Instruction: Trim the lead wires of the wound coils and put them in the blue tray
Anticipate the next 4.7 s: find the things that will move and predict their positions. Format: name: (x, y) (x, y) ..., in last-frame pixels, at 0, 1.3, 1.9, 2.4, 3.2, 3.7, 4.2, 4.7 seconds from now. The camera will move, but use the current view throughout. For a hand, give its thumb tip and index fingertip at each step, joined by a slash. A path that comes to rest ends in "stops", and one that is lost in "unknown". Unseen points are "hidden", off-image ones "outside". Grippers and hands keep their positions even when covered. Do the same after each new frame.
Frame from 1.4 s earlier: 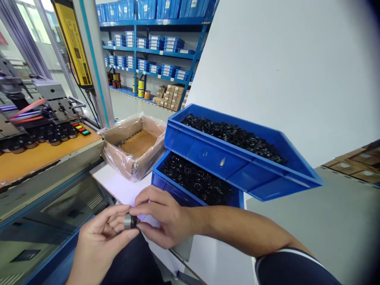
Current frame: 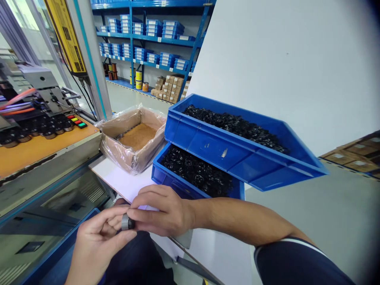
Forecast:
silver metal stator core: (125, 222) (112, 219) (101, 211) (122, 222) (126, 226) (133, 230) (135, 220) (132, 220)
black plastic end cap: (131, 223) (112, 208) hidden hidden hidden hidden hidden hidden
black plastic end cap: hidden hidden hidden (127, 224) (133, 226) (132, 225) (135, 216) (133, 215)
left hand: (137, 228)/(128, 209) (114, 223)/(114, 220) (109, 217)/(105, 205) (128, 230)/(122, 209) (138, 235)/(131, 211) (139, 231)/(134, 212) (134, 224)/(132, 204) (127, 220)/(132, 212)
right hand: (134, 228)/(128, 216) (188, 116)/(186, 122) (209, 115)/(217, 123) (131, 229)/(123, 220) (135, 234)/(134, 216) (142, 234)/(135, 219) (141, 222)/(136, 219) (138, 228)/(132, 213)

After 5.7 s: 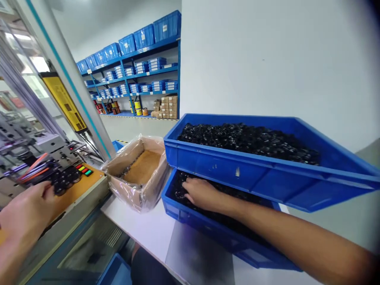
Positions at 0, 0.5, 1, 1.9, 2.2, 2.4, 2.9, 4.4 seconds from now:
silver metal stator core: hidden hidden (142, 177) (139, 281) (143, 279) (146, 280) outside outside
right hand: (186, 192)/(185, 190) (197, 194)/(189, 196) (184, 187)/(180, 190) (152, 279)/(146, 278) (152, 278)/(146, 275) (153, 275)/(148, 276) outside/(141, 280) outside/(143, 283)

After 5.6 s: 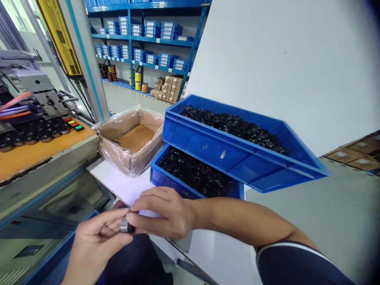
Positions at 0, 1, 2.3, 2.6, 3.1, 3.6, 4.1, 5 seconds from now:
silver metal stator core: (124, 226) (113, 219) (129, 225) (125, 222) (132, 225) (133, 226) (131, 221) (12, 154)
black plastic end cap: (131, 227) (113, 213) hidden hidden hidden hidden hidden hidden
black plastic end cap: hidden hidden (135, 225) (131, 222) (135, 222) (133, 221) (131, 216) hidden
left hand: (131, 235)/(127, 212) (113, 223)/(113, 220) (140, 233)/(132, 212) (137, 226)/(126, 207) (135, 228)/(127, 207) (131, 229)/(129, 209) (128, 226)/(130, 213) (23, 151)/(17, 153)
right hand: (133, 235)/(130, 218) (184, 120)/(180, 115) (134, 220)/(134, 219) (138, 227)/(131, 217) (140, 235)/(134, 220) (138, 227)/(133, 221) (137, 226)/(133, 216) (130, 218)/(127, 206)

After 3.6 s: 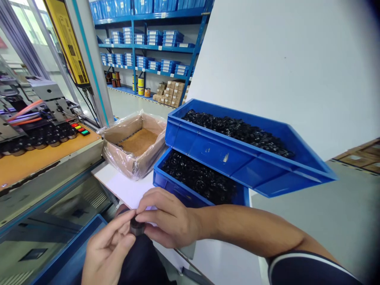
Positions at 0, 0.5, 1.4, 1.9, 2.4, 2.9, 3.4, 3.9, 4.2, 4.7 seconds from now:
silver metal stator core: (137, 228) (135, 223) (25, 156) hidden hidden hidden hidden hidden hidden hidden
silver metal stator core: hidden hidden hidden hidden hidden (122, 176) (90, 240) (102, 241) (106, 232) (126, 225)
left hand: (135, 231)/(133, 211) (132, 228)/(134, 215) (34, 153)/(29, 156) unknown
right hand: (142, 229)/(137, 222) (141, 228)/(138, 218) (133, 219)/(131, 208) (173, 171)/(172, 174) (176, 176)/(175, 181) (171, 173)/(170, 173) (168, 178)/(167, 180) (174, 173)/(174, 168) (171, 165)/(167, 166) (134, 227)/(131, 220)

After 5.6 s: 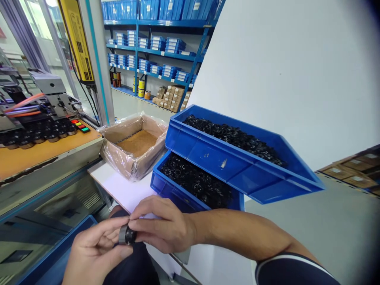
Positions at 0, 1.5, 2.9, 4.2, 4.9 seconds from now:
silver metal stator core: (123, 235) (125, 231) (124, 230) (114, 227) (124, 236)
black plastic end cap: (130, 235) (133, 230) (124, 223) hidden hidden
left hand: (136, 241)/(127, 220) (134, 237)/(128, 216) (122, 232)/(124, 227) (119, 235)/(118, 213) (136, 243)/(129, 220)
right hand: (136, 243)/(130, 227) (138, 237)/(134, 224) (154, 198)/(150, 185) (157, 183)/(152, 182) (136, 245)/(129, 231)

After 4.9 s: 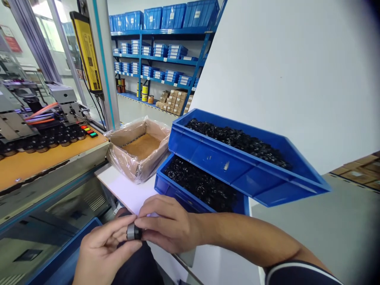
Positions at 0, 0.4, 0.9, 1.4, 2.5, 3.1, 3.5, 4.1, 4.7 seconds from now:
silver metal stator core: (131, 232) (136, 234) (139, 227) (139, 226) hidden hidden hidden hidden hidden
silver metal stator core: hidden hidden hidden hidden hidden hidden (136, 145) (103, 232) (124, 233)
black plastic end cap: (138, 232) (139, 228) (140, 223) (138, 218) hidden hidden hidden hidden hidden
black plastic end cap: hidden hidden hidden hidden hidden hidden hidden (130, 211) (130, 229)
left hand: (142, 238)/(135, 218) (143, 238)/(136, 219) (135, 228)/(136, 212) (132, 230)/(134, 215) unknown
right hand: (142, 240)/(135, 227) (144, 241)/(140, 226) (143, 234)/(141, 226) (145, 233)/(140, 220) (180, 180)/(179, 180) (182, 181)/(180, 182) (180, 174)/(174, 175) (136, 206)/(129, 204) (128, 244)/(133, 238)

